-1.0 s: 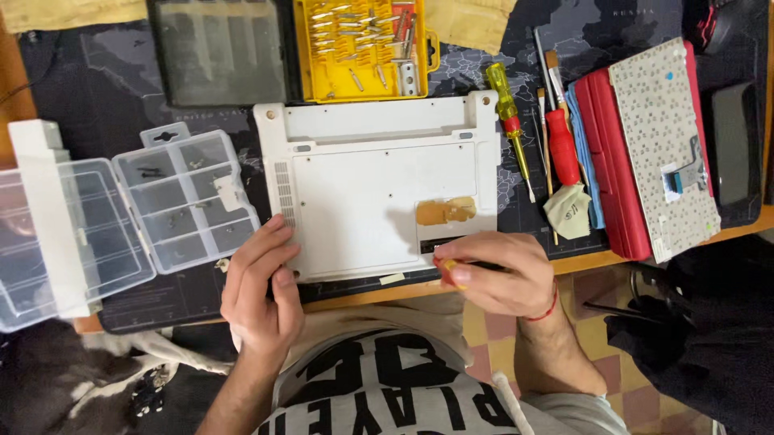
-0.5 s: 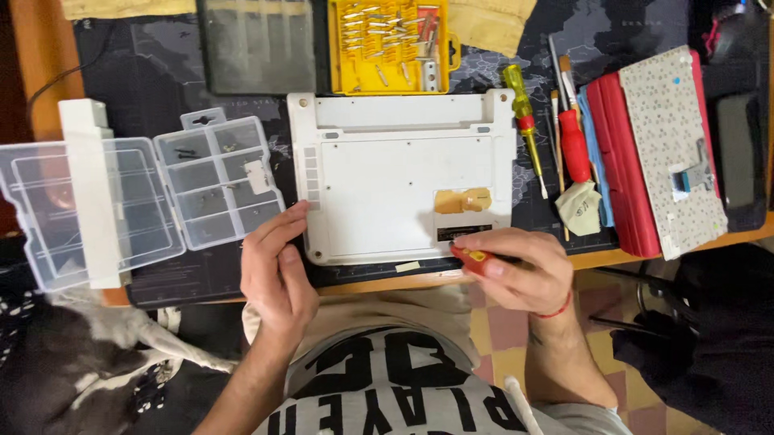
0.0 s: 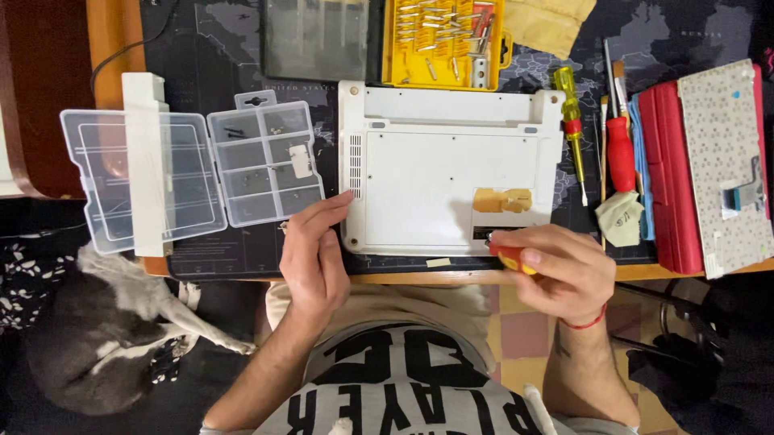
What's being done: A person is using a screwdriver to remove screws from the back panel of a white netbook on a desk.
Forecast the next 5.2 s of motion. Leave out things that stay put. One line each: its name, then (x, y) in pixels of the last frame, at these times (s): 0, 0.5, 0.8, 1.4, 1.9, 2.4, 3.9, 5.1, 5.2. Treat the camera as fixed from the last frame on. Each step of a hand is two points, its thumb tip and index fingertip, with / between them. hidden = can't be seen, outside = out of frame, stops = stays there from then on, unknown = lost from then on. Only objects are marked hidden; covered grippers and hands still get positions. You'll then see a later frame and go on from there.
red and yellow bit screwdriver: (512, 257) (510, 252) (518, 246) (594, 217) (608, 196) (600, 194) (570, 179) (636, 190) (655, 209)
left hand: (323, 229)/(347, 211) (325, 227)/(348, 209) (327, 228)/(349, 211) (340, 235)/(352, 218) (330, 235)/(339, 227) (331, 235)/(336, 228) (333, 225)/(348, 218) (349, 223)/(363, 216) (354, 212)/(370, 201)
right hand: (500, 270)/(516, 263) (507, 272)/(521, 264) (515, 289)/(517, 265) (583, 239)/(627, 202) (617, 221)/(637, 193) (616, 224)/(638, 193) (563, 203)/(605, 205) (585, 185)/(608, 187) (586, 182)/(605, 176)

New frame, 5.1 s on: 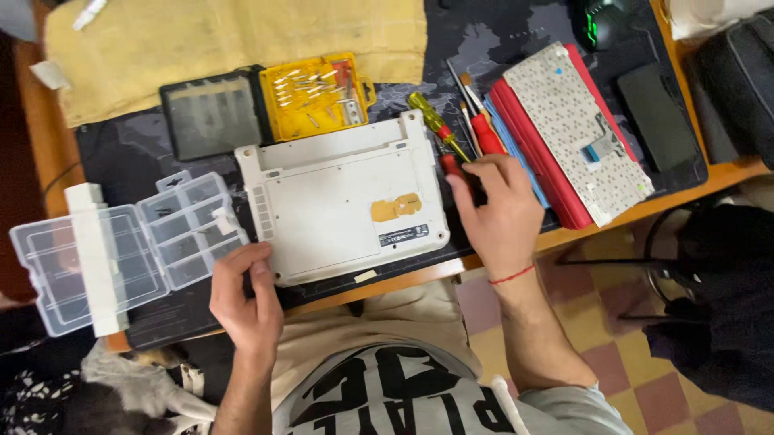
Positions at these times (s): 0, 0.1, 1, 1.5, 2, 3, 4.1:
white netbook back panel: (342, 210) (342, 210) (342, 210) (343, 211) (349, 211) (345, 207) (390, 101)
left hand: (251, 259)/(264, 250) (248, 248)/(258, 235) (269, 191)/(283, 172) (275, 182)/(279, 160) (279, 173)/(290, 164) (272, 179)/(277, 186) (235, 249)/(244, 239)
right hand: (449, 176)/(465, 172) (438, 173)/(447, 164) (336, 155)/(346, 164) (336, 163)/(340, 158) (366, 164)/(366, 162) (365, 163)/(366, 165) (447, 84)/(450, 93)

